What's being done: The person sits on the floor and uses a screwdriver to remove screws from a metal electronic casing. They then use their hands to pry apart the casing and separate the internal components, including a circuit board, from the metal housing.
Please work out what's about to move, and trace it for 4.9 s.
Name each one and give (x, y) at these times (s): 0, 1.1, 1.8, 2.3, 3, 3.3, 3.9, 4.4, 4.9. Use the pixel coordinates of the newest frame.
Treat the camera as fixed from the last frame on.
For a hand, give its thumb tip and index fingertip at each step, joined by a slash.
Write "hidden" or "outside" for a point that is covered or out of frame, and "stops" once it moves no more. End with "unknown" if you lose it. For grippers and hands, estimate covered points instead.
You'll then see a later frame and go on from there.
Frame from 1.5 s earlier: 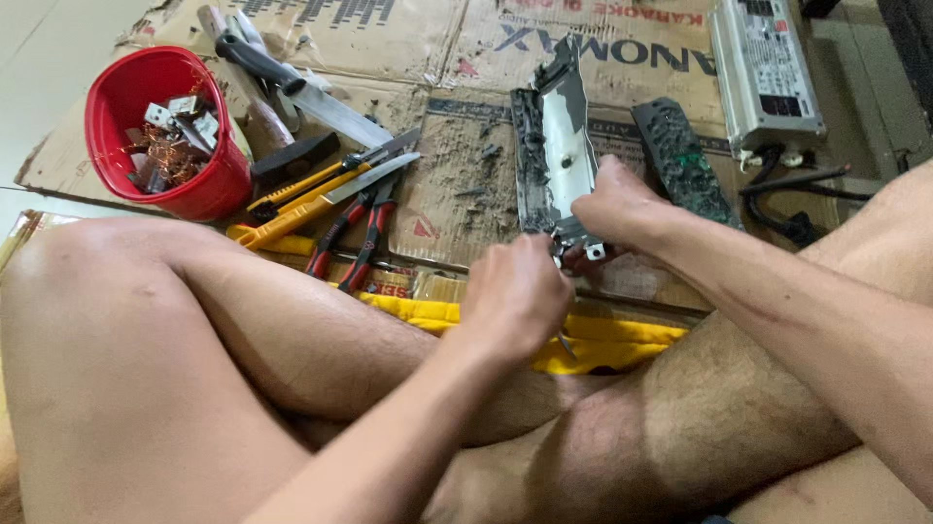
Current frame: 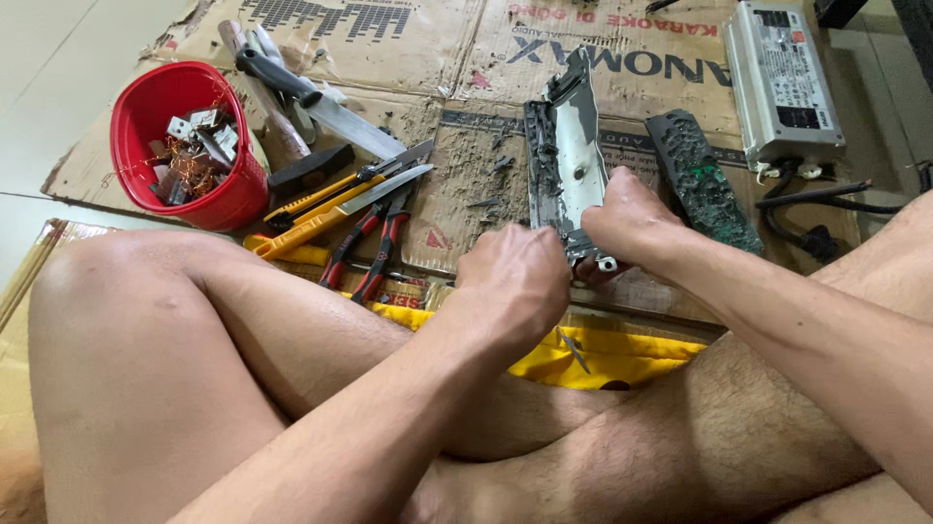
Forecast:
left hand: (545, 268)/(534, 283) (547, 283)/(539, 290) (544, 276)/(530, 284) (540, 281)/(536, 289) (556, 247)/(555, 258) (549, 285)/(543, 289) (558, 288)/(567, 284) (549, 269)/(561, 274) (557, 286)/(559, 281)

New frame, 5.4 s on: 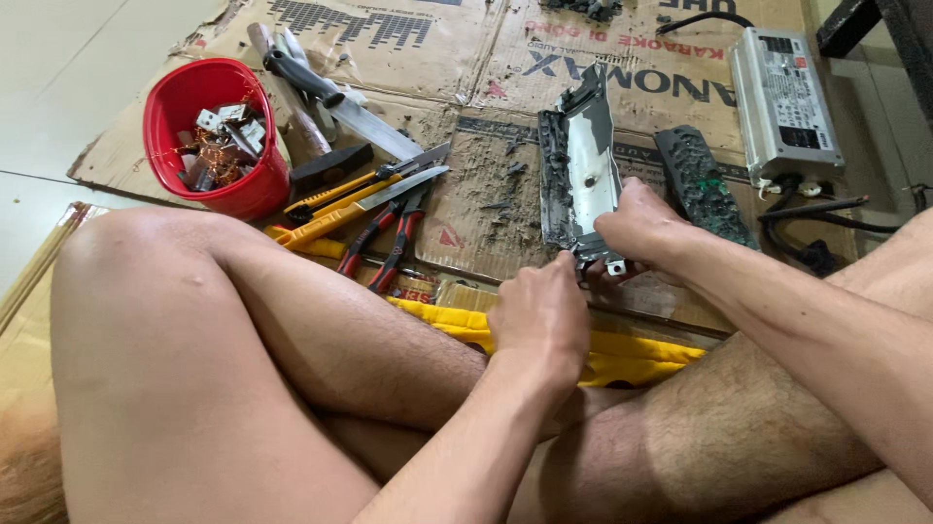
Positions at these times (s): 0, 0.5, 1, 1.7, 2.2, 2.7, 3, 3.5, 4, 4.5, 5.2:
left hand: (564, 289)/(567, 273) (552, 300)/(556, 285) (555, 294)/(559, 302) (552, 287)/(558, 298) (558, 283)/(560, 294) (569, 300)/(571, 310) (575, 296)/(576, 307) (571, 296)/(574, 306) (571, 293)/(585, 307) (582, 289)/(583, 304) (595, 296)/(594, 310)
right hand: (601, 235)/(617, 197) (606, 229)/(619, 196) (600, 227)/(617, 203) (601, 227)/(617, 199) (601, 227)/(620, 195) (599, 226)/(619, 196) (602, 232)/(614, 208) (609, 234)/(614, 212) (601, 197)/(615, 214) (599, 208)/(618, 227) (598, 210)/(626, 224)

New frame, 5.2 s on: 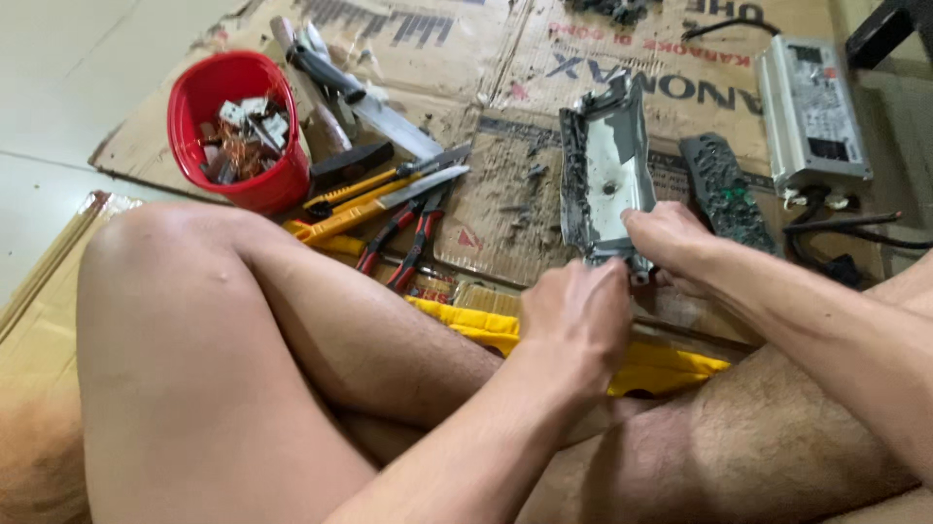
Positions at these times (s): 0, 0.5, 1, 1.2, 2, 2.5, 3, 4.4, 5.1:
open metal casing: (606, 175) (607, 173) (611, 175) (610, 174) (610, 175) (617, 179) (615, 180) (599, 196) (648, 184)
small amber-handled flat screwdriver: hidden hidden hidden hidden hidden (591, 269) (568, 256) hidden (522, 230)
left hand: (616, 302)/(614, 317) (617, 284)/(617, 297) (596, 299)/(600, 311) (606, 297)/(605, 310) (604, 291)/(600, 301) (582, 275)/(585, 281) (555, 295)/(562, 276) (557, 263)/(561, 261) (514, 250)/(523, 225)
right hand: (620, 215)/(646, 230) (629, 224)/(638, 230) (627, 215)/(646, 225) (624, 219)/(640, 232) (622, 226)/(639, 240) (608, 230)/(622, 238) (638, 223)/(648, 227) (602, 238)/(635, 203) (673, 206)/(677, 175)

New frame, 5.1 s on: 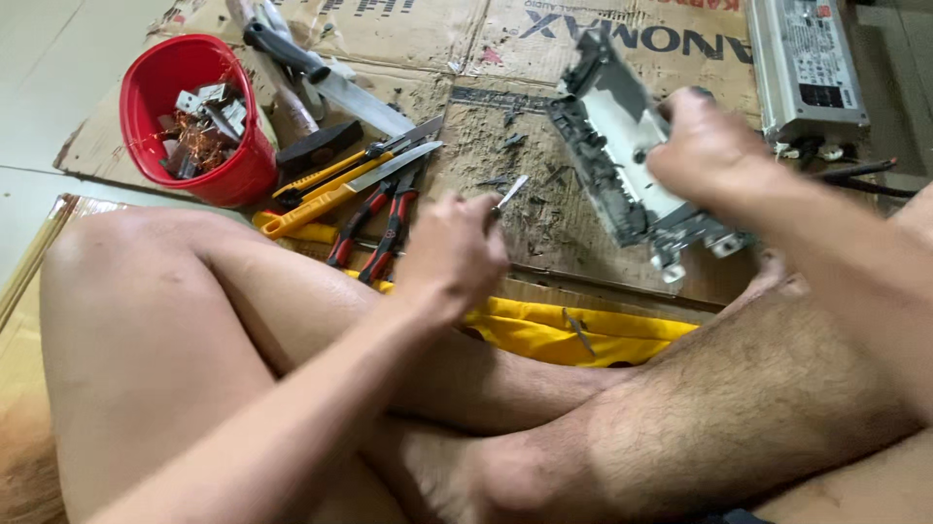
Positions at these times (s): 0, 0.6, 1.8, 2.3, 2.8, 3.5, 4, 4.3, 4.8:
open metal casing: (630, 148) (673, 121) (662, 100) (681, 93) (607, 128) (587, 137) stops
small amber-handled flat screwdriver: (499, 207) (459, 191) stops
red and black pliers: (382, 215) (382, 215) (388, 242) (404, 181) (404, 181) (404, 181) (404, 181) (353, 152) (380, 157)
yellow-handled knife: (350, 188) (350, 188) (389, 192) (385, 165) (385, 165) (385, 165) (385, 165) (351, 125) (340, 149)
yellow and black utility knife: (359, 157) (359, 157) (359, 157) (359, 157) (359, 157) (359, 157) (359, 157) (378, 129) (383, 138)
yellow and red screwdriver: (316, 233) (316, 233) (316, 233) (316, 233) (316, 233) (316, 233) (316, 233) (316, 233) (365, 260)
left hand: (488, 228)/(499, 201) (380, 196)/(374, 188) (409, 239)/(368, 175) (326, 158)/(336, 147) (378, 184)/(381, 192) (379, 183)/(378, 192) (389, 244)/(322, 176) (304, 152)/(313, 105) (362, 251)/(325, 192)
right hand: (654, 170)/(659, 137) (707, 114)/(702, 103) (709, 96)/(695, 66) (715, 71)/(734, 64) (659, 127)/(640, 94) (612, 129)/(638, 120) (622, 206)/(673, 145) (629, 196)/(682, 139) (605, 182)/(649, 134)

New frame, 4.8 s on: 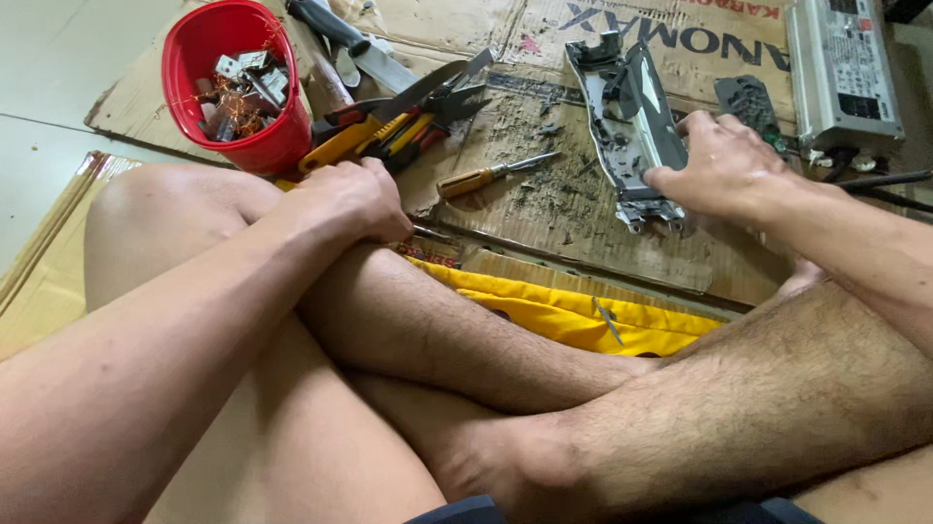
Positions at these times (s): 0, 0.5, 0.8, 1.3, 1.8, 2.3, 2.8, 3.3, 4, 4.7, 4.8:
open metal casing: (627, 128) (615, 131) (638, 116) (724, 71) (644, 34) (692, 56) (615, 149) (603, 154) (597, 156) (600, 149) (596, 146)
small amber-handled flat screwdriver: (494, 173) (494, 173) (494, 173) (494, 173) (494, 173) (524, 174) (511, 186) (576, 214) (564, 198) (568, 179) (565, 177)
yellow and red screwdriver: (415, 230) (409, 230) (436, 181) (375, 167) stops
left hand: (399, 227)/(363, 167) (406, 244)/(378, 197) (433, 192)/(407, 184) (528, 216)/(505, 164) (514, 222)/(506, 180) (497, 231)/(493, 182) (520, 205)/(512, 199) (563, 237)/(571, 231) (550, 248)/(555, 231) (553, 220)/(564, 204) (561, 215)/(563, 211)
right hand: (645, 176)/(692, 132) (688, 175)/(698, 131) (709, 124)/(698, 125) (780, 71)/(779, 60) (718, 59)/(691, 53) (719, 88)/(719, 58) (616, 191)/(659, 174) (623, 205)/(666, 157) (630, 209)/(637, 168) (628, 201)/(635, 150) (631, 200)/(635, 150)

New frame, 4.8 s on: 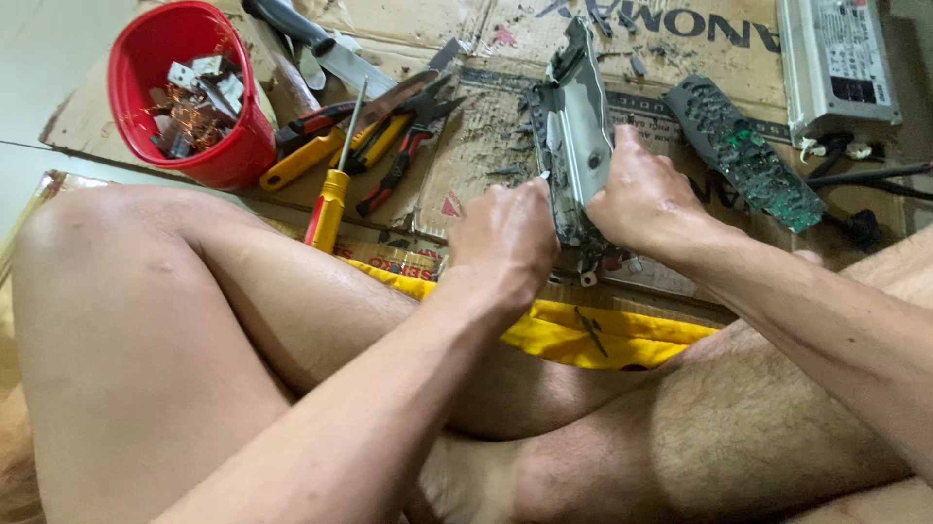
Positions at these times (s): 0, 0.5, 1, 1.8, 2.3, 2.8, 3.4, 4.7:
open metal casing: (571, 146) (580, 136) (585, 132) (578, 137) (586, 129) (587, 126) (587, 133) (573, 159)
left hand: (538, 219)/(542, 213) (531, 205)/(539, 186) (551, 185)/(556, 199) (536, 206)/(540, 209) (546, 196)/(545, 203) (557, 156)/(563, 166) (547, 169)/(536, 186) (559, 138)/(547, 160)
right hand: (609, 203)/(613, 147) (604, 197)/(613, 153) (602, 199)/(614, 150) (604, 192)/(616, 155) (605, 189)/(621, 154) (606, 192)/(613, 157) (620, 135)/(606, 176) (586, 224)/(616, 170)

